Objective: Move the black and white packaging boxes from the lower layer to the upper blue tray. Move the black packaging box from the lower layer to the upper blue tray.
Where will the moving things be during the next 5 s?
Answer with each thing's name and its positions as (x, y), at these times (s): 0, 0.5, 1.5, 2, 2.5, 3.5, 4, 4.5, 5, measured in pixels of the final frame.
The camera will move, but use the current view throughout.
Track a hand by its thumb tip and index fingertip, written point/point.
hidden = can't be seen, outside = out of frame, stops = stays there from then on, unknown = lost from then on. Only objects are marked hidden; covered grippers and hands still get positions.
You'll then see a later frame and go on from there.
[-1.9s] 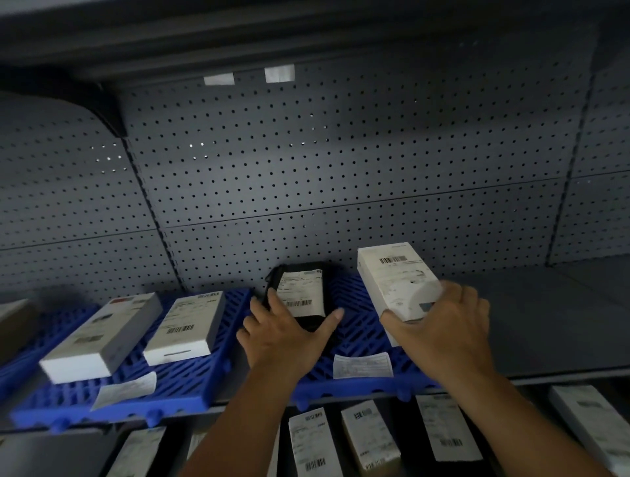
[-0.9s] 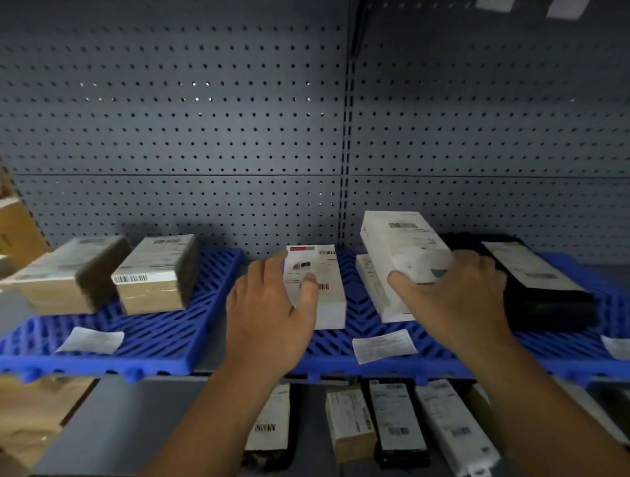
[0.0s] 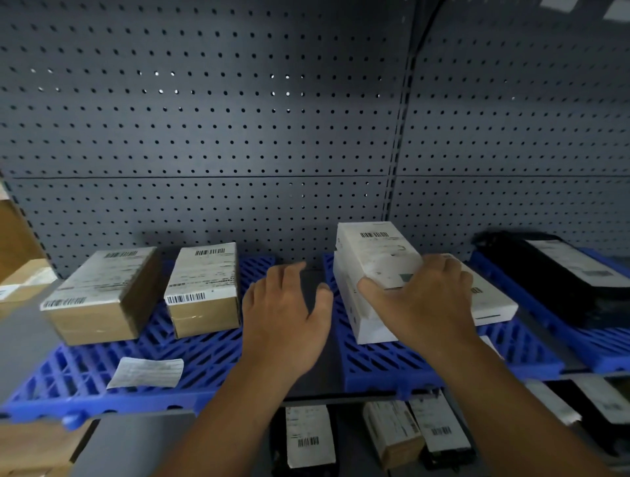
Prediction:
white box with hang tab: (377, 259) (375, 263) (378, 274) stops
crumpled black plastic parcel: (308, 438) (308, 438) (308, 438) (308, 438) (308, 438) (311, 429) (304, 420) (324, 473) outside
black box with green mark: (440, 429) (440, 429) (440, 429) (440, 429) (440, 429) (435, 421) (436, 420) (477, 445) outside
left hand: (321, 285)/(304, 262) (318, 287)/(302, 270) (367, 345)/(337, 322) outside/(379, 454) outside/(354, 458) (343, 471)/(299, 438) (333, 460)/(300, 426) outside outside
right hand: (360, 284)/(425, 261) (353, 285)/(424, 261) (518, 330)/(528, 308) outside/(547, 435) outside/(523, 459) (427, 458)/(469, 430) (425, 458)/(471, 432) outside/(523, 468) outside

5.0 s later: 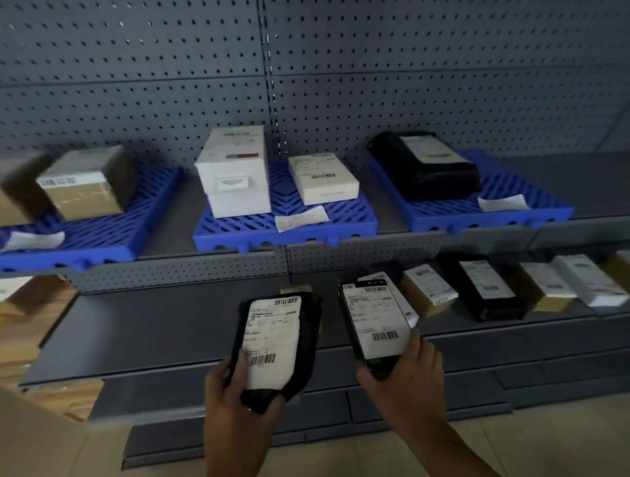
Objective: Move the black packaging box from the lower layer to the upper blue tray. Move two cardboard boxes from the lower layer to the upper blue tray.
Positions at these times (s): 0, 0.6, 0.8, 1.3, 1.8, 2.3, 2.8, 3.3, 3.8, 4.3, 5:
crumpled black plastic parcel: (275, 344) (346, 322) (372, 264) (449, 166) (452, 126) (433, 131) (433, 139) (432, 141) (439, 138) (427, 139) (427, 139)
black box with green mark: (375, 323) (483, 316) (535, 272) (607, 184) (569, 139) (514, 135) (496, 152) (493, 156) (498, 164) stops
left hand: (278, 405)/(249, 355) (347, 388)/(317, 320) (373, 325)/(341, 253) (478, 215)/(436, 160) (481, 146)/(447, 113) (467, 138)/(431, 119) (463, 150)/(432, 126) (478, 150)/(437, 126) (490, 140)/(450, 116) (521, 203)/(505, 191) (547, 293)/(526, 282)
right hand: (359, 373)/(415, 340) (457, 373)/(551, 322) (504, 327)/(618, 280) (594, 230)/outside (556, 167)/(617, 143) (504, 155)/(548, 141) (489, 167)/(528, 154) (481, 175)/(524, 160) (513, 151)/(551, 140) (598, 190)/(615, 188) (628, 280)/outside

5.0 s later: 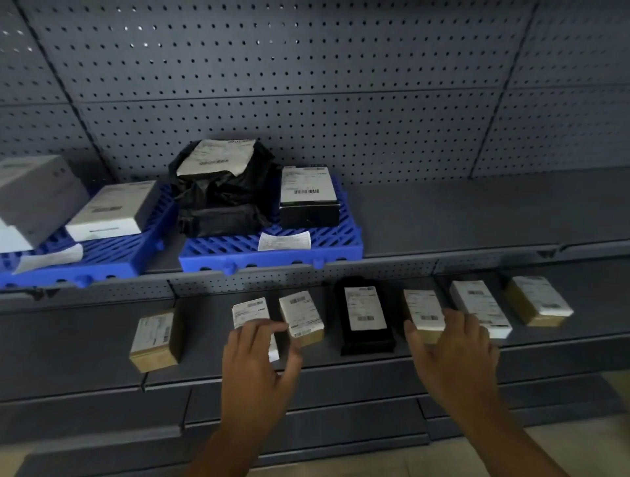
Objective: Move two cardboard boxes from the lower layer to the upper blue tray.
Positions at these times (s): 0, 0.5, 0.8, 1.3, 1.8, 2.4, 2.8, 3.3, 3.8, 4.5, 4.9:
small cardboard box with label: (301, 318) (301, 318) (301, 318) (305, 311) (305, 319) outside outside outside outside outside outside
small cardboard box with label: (423, 314) (423, 314) (423, 314) (425, 311) (398, 304) (246, 364) (79, 437) outside outside outside outside
left hand: (295, 345)/(288, 329) (326, 337)/(296, 312) (336, 328)/(291, 311) (330, 323)/(288, 313) (321, 344)/(273, 331) outside outside outside outside outside outside
right hand: (409, 327)/(448, 315) (420, 331)/(465, 312) (417, 322)/(461, 310) (410, 334)/(445, 319) (386, 332)/(413, 303) (254, 424)/(264, 350) outside/(112, 402) outside outside outside outside

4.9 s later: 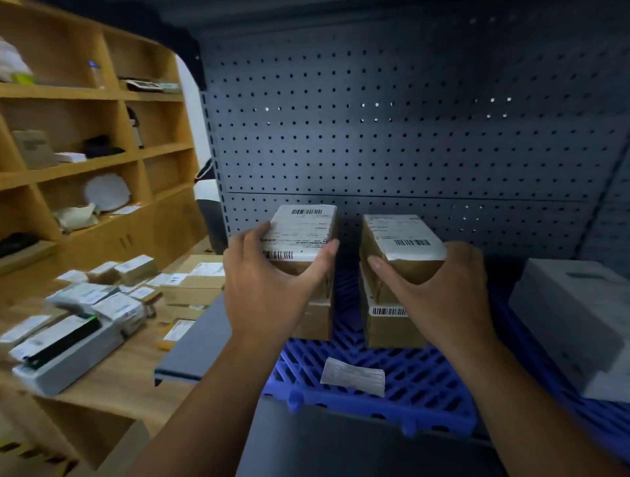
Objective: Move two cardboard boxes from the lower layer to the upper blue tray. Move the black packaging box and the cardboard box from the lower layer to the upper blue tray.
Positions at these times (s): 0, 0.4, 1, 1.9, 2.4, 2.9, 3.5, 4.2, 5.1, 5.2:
small cardboard box with label: (301, 237) (306, 241) (305, 245) (308, 262) stops
left hand: (334, 243)/(271, 221) (334, 245)/(279, 223) (342, 249)/(278, 229) (308, 246)/(264, 218) (379, 339)/(367, 303) outside unknown
right hand: (372, 263)/(432, 246) (361, 261)/(429, 246) (366, 264)/(432, 247) (376, 274)/(452, 231) (455, 376)/(545, 329) outside unknown

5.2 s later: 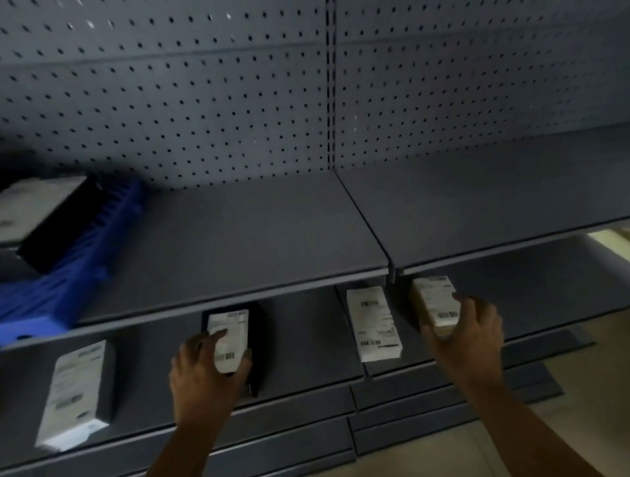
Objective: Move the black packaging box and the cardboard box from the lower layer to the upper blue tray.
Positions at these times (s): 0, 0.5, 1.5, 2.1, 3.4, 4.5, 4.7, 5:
flat black plastic parcel: (228, 342) (227, 347) outside hidden hidden hidden hidden hidden
small cardboard box with label: (436, 303) (442, 301) (212, 403) outside hidden hidden hidden outside
left hand: (246, 357)/(221, 343) (252, 388)/(212, 359) outside unknown
right hand: (424, 332)/(457, 300) (428, 325)/(461, 304) outside/(217, 389) outside unknown

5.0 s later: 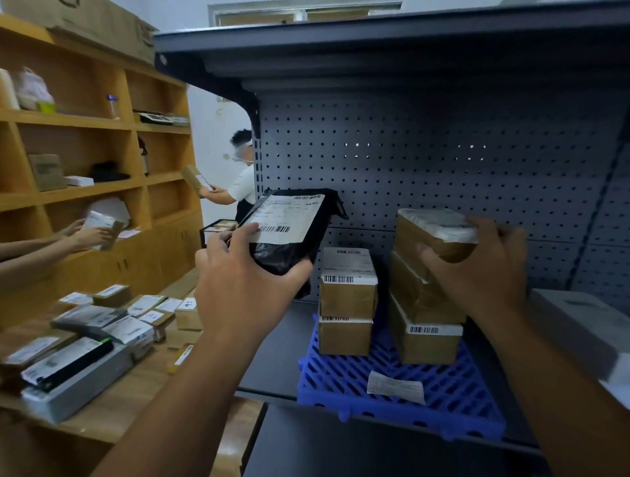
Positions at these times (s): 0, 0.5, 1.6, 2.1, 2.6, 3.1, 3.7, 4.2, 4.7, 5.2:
flat black plastic parcel: (286, 227) (286, 226) (389, 276) outside outside outside outside outside outside outside
small cardboard box with label: (438, 235) (433, 237) (454, 252) (454, 252) hidden hidden hidden hidden hidden hidden
left hand: (306, 259)/(255, 221) (304, 258)/(253, 222) (424, 343)/(338, 268) outside outside outside outside outside outside outside
right hand: (421, 248)/(468, 219) (416, 247)/(465, 221) (564, 340)/outside outside outside outside outside outside outside outside

